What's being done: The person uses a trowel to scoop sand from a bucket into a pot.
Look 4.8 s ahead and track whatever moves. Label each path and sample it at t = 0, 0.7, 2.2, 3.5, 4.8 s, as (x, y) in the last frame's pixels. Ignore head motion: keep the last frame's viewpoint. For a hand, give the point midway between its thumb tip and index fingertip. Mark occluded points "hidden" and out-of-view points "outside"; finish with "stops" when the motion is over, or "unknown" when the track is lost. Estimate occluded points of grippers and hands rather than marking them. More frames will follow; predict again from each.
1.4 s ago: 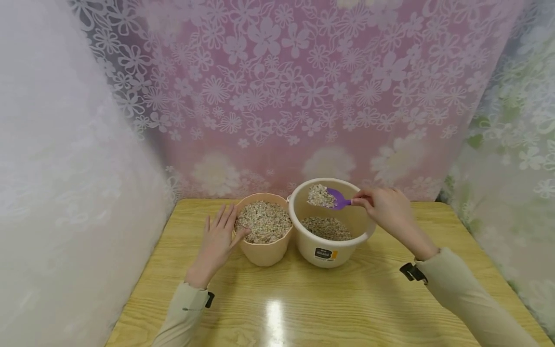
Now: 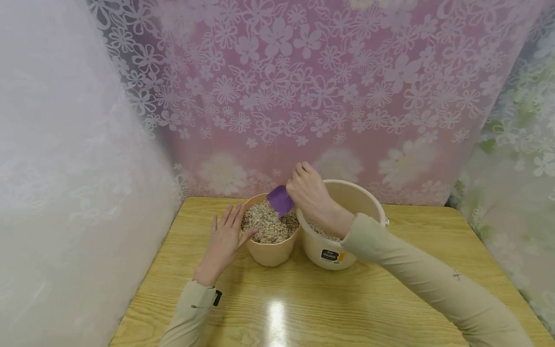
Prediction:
purple plastic trowel: (283, 200) (270, 208) (275, 204) (337, 196) (348, 224)
right hand: (306, 185) (290, 196) (298, 193) (362, 194) (360, 209)

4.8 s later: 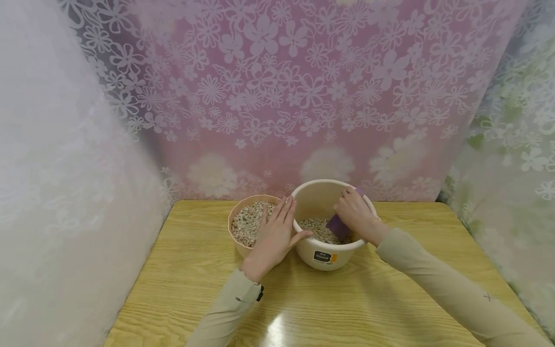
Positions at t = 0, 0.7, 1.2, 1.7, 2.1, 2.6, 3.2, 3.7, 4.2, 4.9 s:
purple plastic trowel: (340, 224) (335, 226) (329, 227) (323, 223) (326, 214) (337, 211) (342, 210) (340, 208) (308, 193) (265, 207)
right hand: (351, 208) (351, 213) (346, 214) (337, 217) (343, 211) (359, 211) (365, 212) (364, 210) (330, 193) (285, 202)

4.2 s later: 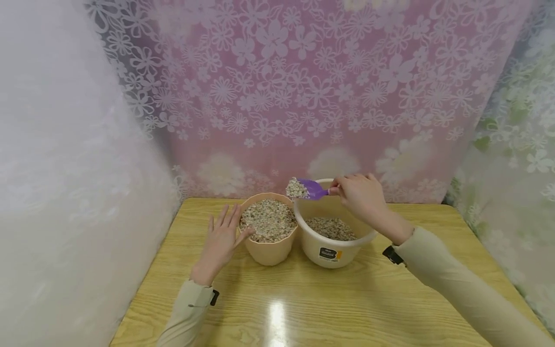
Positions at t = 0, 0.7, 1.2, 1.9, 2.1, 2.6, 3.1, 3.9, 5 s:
purple plastic trowel: (315, 191) (272, 204) (280, 196) (314, 184) (326, 190) (347, 209) (339, 219) (327, 221) (334, 209)
right hand: (336, 190) (292, 199) (304, 183) (338, 185) (350, 192) (369, 203) (358, 208) (347, 208) (354, 208)

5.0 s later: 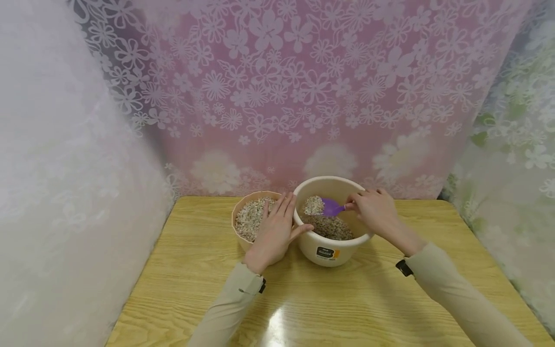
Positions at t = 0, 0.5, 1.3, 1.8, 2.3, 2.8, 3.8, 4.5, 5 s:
purple plastic trowel: (331, 207) (341, 206) (345, 205) (344, 200) (314, 191) (277, 202) (283, 186) (338, 186) (340, 215)
left hand: (309, 209) (309, 209) (289, 207) (251, 214) (249, 219) (250, 219) unknown
right hand: (352, 207) (363, 204) (367, 205) (367, 202) (335, 192) (298, 197) (308, 176) (365, 183) (362, 206)

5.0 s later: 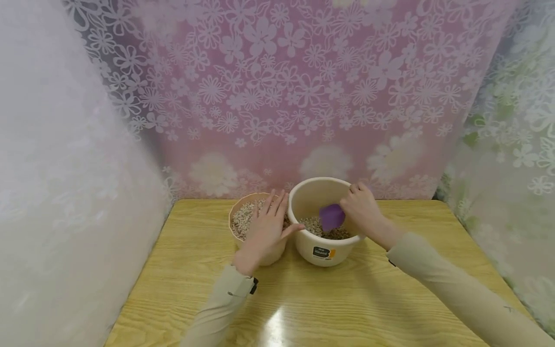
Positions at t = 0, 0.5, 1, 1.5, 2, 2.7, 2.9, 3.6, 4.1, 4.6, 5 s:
purple plastic trowel: (335, 215) (330, 222) (329, 221) (317, 222) (319, 228) (326, 208) (331, 205) (339, 205) (341, 201) (313, 192) (278, 204)
right hand: (356, 206) (346, 208) (345, 209) (334, 210) (331, 221) (346, 206) (352, 204) (361, 207) (364, 203) (335, 193) (299, 199)

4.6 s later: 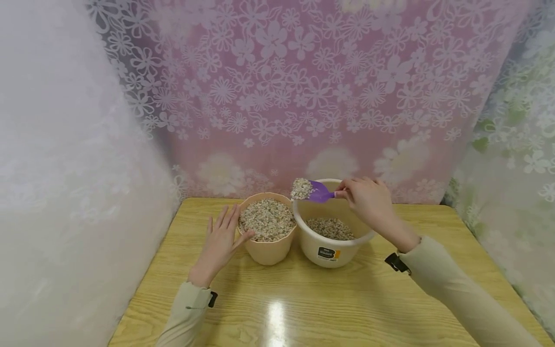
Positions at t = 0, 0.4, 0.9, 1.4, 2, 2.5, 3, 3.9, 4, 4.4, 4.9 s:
purple plastic trowel: (319, 193) (285, 203) (267, 211) (279, 215) (292, 185) (327, 191) (341, 214) (326, 221) (324, 221) (320, 223) (324, 226)
right hand: (341, 194) (305, 199) (285, 203) (296, 203) (315, 176) (351, 189) (362, 206) (346, 208) (344, 208) (337, 211) (338, 217)

